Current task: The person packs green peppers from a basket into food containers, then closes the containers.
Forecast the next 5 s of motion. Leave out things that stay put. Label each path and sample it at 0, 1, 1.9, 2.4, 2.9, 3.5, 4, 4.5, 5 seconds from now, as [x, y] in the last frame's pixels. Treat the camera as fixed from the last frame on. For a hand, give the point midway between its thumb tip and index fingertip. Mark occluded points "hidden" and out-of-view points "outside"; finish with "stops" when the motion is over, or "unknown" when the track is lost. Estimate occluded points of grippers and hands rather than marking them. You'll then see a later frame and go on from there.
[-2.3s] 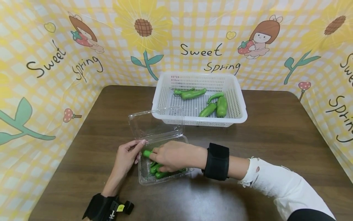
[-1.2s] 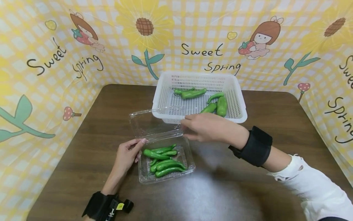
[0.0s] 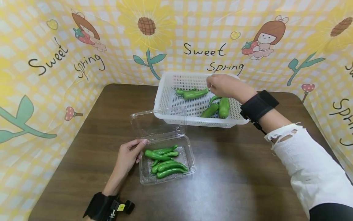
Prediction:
thin curved green pepper: [215, 98] [215, 98] [214, 98] [214, 97] [214, 93] [209, 91] [209, 92] [211, 96] [211, 100]
right hand: [204, 88] [211, 94] [210, 97] [211, 95] [211, 92] [206, 91] [206, 92] [207, 98] [207, 102]

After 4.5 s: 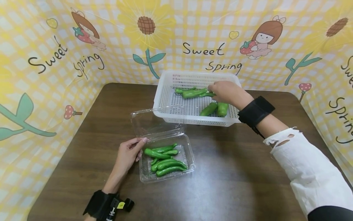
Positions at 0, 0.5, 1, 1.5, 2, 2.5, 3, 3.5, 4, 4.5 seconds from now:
thin curved green pepper: [210, 95] [210, 98] [211, 103] [209, 113] [195, 127] [178, 137] [168, 144] [166, 148] stops
right hand: [206, 97] [206, 100] [207, 107] [204, 116] [190, 129] [174, 139] [165, 144] stops

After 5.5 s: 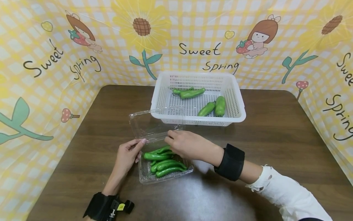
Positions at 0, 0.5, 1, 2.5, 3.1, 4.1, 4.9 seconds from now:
right hand: [164, 146] [174, 136] [187, 119] [184, 80] [182, 83] [181, 87] [181, 94]

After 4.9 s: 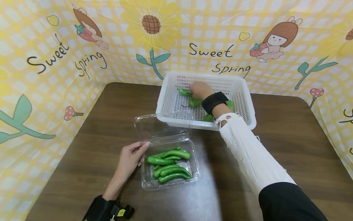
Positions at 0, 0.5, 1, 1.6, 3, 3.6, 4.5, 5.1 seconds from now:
medium light green pepper: [188, 93] [188, 95] [188, 95] [190, 93] [207, 97] [217, 105] [217, 133] [198, 151]
right hand: [188, 95] [189, 97] [190, 97] [191, 95] [208, 101] [218, 111] [219, 139] [203, 154]

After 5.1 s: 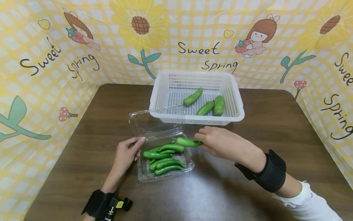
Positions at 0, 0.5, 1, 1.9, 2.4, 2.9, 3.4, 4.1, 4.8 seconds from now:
medium light green pepper: [189, 142] [174, 153] [168, 158] stops
right hand: [194, 145] [179, 154] [172, 159] [172, 156] [173, 155] [173, 154] [177, 143] [188, 108] [190, 84]

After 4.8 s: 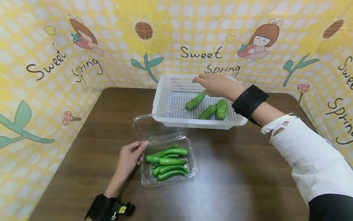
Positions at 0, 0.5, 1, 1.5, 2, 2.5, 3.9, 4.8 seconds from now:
thick long-stemmed green pepper: [195, 101] [195, 101] [193, 104] [193, 104] [192, 103] [194, 101] [209, 94] [206, 112]
left hand: [144, 143] [144, 143] [144, 143] [143, 143] [143, 142] [142, 141] [137, 140] [137, 139]
right hand: [192, 87] [187, 91] [187, 100] [190, 101] [190, 101] [191, 100] [207, 98] [206, 116]

